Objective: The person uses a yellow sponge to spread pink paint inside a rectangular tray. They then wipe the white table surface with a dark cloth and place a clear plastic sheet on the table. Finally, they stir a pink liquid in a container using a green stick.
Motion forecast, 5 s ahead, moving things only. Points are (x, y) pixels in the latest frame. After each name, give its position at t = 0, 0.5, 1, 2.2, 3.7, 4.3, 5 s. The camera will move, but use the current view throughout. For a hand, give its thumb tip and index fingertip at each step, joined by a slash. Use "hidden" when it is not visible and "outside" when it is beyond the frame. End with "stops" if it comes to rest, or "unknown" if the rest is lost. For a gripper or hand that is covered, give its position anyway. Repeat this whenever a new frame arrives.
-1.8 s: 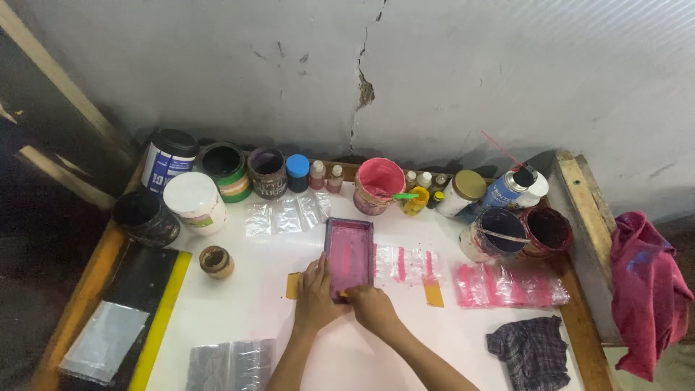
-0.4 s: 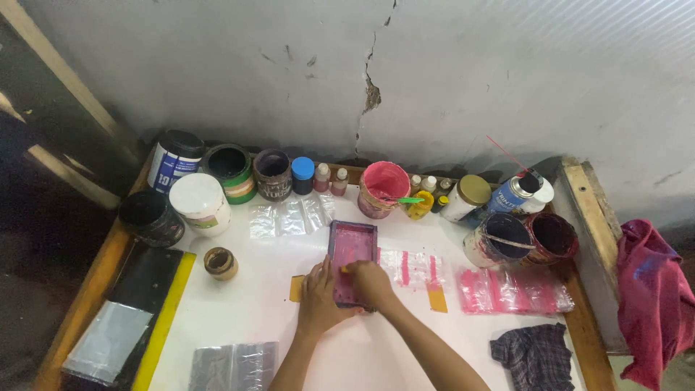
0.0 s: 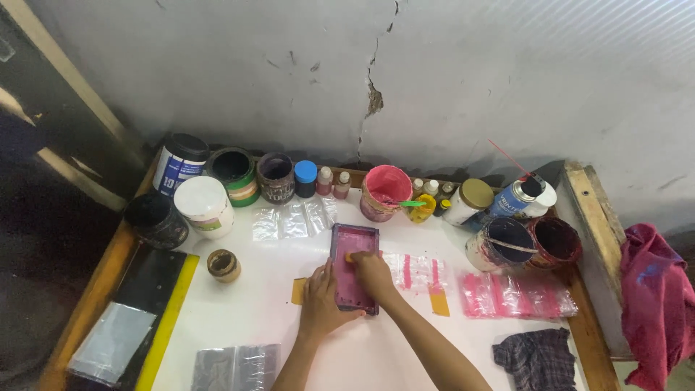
yellow squeegee: (352, 257) (347, 244) (344, 274) (354, 239) (348, 249) (348, 271) (352, 274)
left hand: (365, 314)/(335, 265) (364, 315)/(334, 263) (365, 314)/(334, 264) (338, 248)/(339, 236) (337, 249)/(339, 236) (338, 248)/(339, 241) (336, 249)/(339, 242)
right hand: (355, 262)/(351, 268) (347, 247)/(344, 253) (351, 284)/(347, 281) (359, 243)/(351, 238) (355, 257)/(343, 250) (349, 282)/(345, 278) (361, 283)/(353, 276)

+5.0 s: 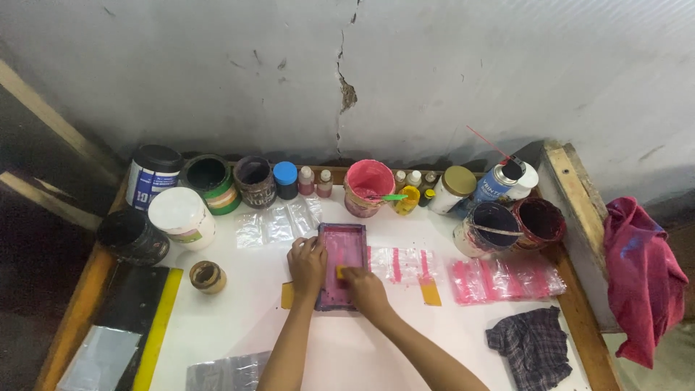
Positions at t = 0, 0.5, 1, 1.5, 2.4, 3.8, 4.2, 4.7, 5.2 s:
yellow squeegee: (342, 272) (344, 265) (332, 251) (341, 235) (334, 289) (336, 286) (342, 235) (342, 277) (340, 300)
right hand: (351, 280)/(343, 274) (341, 268)/(342, 272) (327, 256)/(334, 258) (339, 235)/(343, 240) (338, 299)/(342, 301) (335, 297)/(330, 291) (347, 240)/(339, 236) (350, 283)/(340, 277) (351, 303)/(343, 304)

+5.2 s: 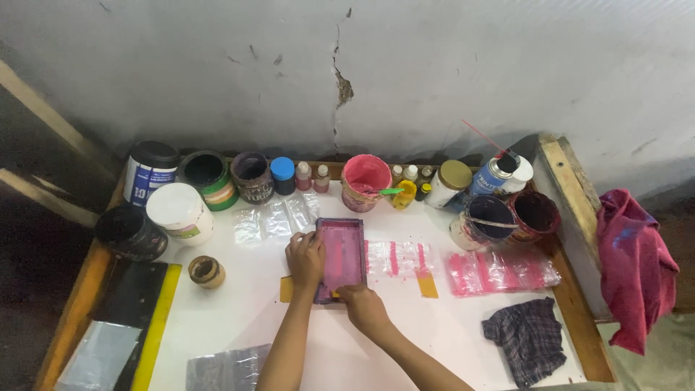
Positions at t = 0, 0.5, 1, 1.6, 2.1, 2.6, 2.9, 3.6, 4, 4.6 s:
rectangular printing frame with pink paint: (340, 261) (340, 261) (340, 261) (340, 258) (339, 259) (331, 271) (266, 272) (213, 292) (210, 294) (217, 286)
yellow squeegee: (338, 294) (344, 295) (344, 295) (344, 295) (339, 299) (330, 316) (271, 321) (222, 335) stops
left hand: (321, 242)/(321, 228) (324, 256)/(310, 244) (322, 265)/(315, 254) (320, 264)/(318, 256) (318, 267)/(314, 255) (308, 280)/(301, 266) (241, 292)/(231, 281) (191, 310)/(175, 301) (196, 301)/(178, 294) (334, 249)/(327, 238)
right hand: (348, 297)/(341, 298) (384, 288)/(393, 271) (412, 285)/(427, 269) (414, 286)/(429, 270) (415, 286)/(428, 269) (360, 305)/(360, 289) (294, 312)/(296, 285) (238, 329)/(244, 298) (278, 308)/(280, 290) (435, 257)/(436, 252)

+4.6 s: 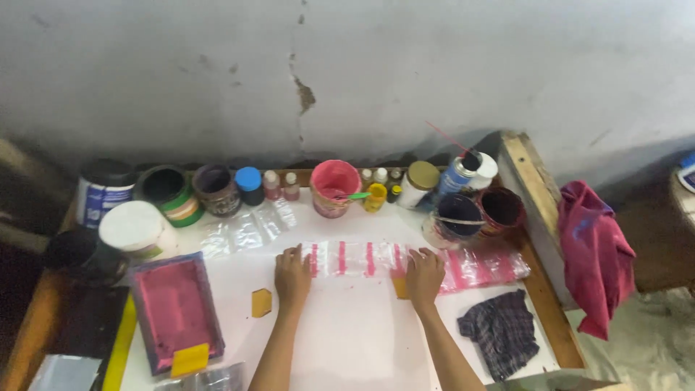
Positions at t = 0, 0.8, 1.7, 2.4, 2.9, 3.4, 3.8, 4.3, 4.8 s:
clear plastic strip with pink stripes: (356, 258) (374, 250) (473, 264) (477, 270) stops
dark plaid cloth: (501, 331) (501, 331) (501, 331) (501, 331) (439, 354) (347, 333) (336, 324) (351, 312) (357, 324)
left hand: (307, 257)/(300, 247) (327, 249)/(323, 243) (433, 270)/(430, 254) (425, 273)/(420, 259) (355, 279)/(380, 280) (330, 302)/(347, 296) (329, 300)/(337, 300) (337, 298)/(340, 304) (348, 299)/(351, 300)
right hand: (410, 257)/(411, 252) (430, 259)/(430, 251) (521, 259)/(512, 244) (521, 270)/(520, 256) (417, 340)/(430, 322) (340, 298)/(333, 281) (343, 288)/(336, 300) (367, 280)/(357, 289) (358, 281)/(366, 306)

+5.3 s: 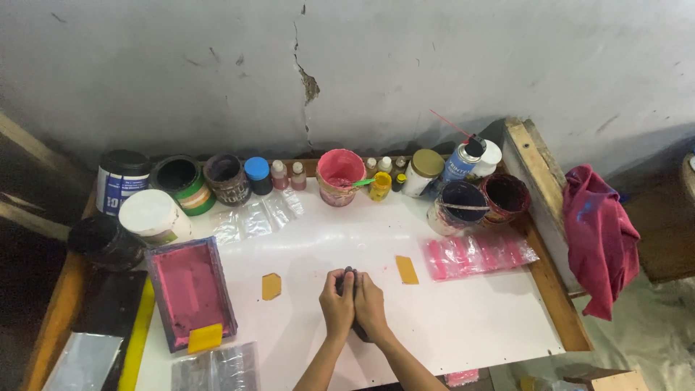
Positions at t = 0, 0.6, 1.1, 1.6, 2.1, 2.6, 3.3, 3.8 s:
dark plaid cloth: (352, 301) (351, 302) (346, 299) (338, 300) (331, 272) (389, 287) (384, 299) (349, 268)
left hand: (350, 274)/(349, 276) (348, 278)/(346, 280) (320, 266)/(322, 274) (308, 275)/(305, 271) (287, 280)/(292, 287) (283, 282)/(292, 284) (276, 283)/(288, 284) (281, 286)/(287, 291)
right hand: (358, 275)/(351, 289) (352, 275)/(358, 291) (360, 286)/(350, 291) (350, 285)/(347, 272) (305, 269)/(307, 245) (369, 273)/(386, 255) (367, 285)/(385, 266) (327, 259)/(333, 237)

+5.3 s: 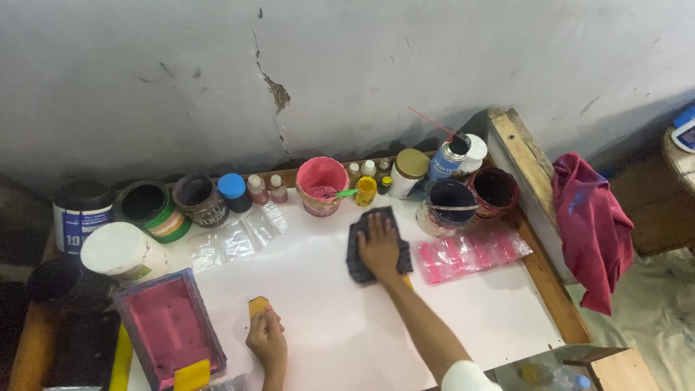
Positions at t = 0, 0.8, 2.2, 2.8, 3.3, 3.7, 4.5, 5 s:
dark plaid cloth: (378, 247) (370, 241) (366, 286) (319, 269) (382, 272) (383, 239) (378, 250) (381, 269)
left hand: (267, 309)/(281, 332) (271, 306)/(282, 326) (275, 309)/(289, 320) (282, 304)/(283, 305) (279, 305)/(283, 312) stops
right hand: (359, 232)/(373, 213) (352, 226)/(371, 211) (345, 271)/(374, 249) (294, 262)/(295, 242) (363, 255)/(386, 236) (365, 221)/(390, 207) (358, 236)/(389, 214) (358, 255)/(393, 234)

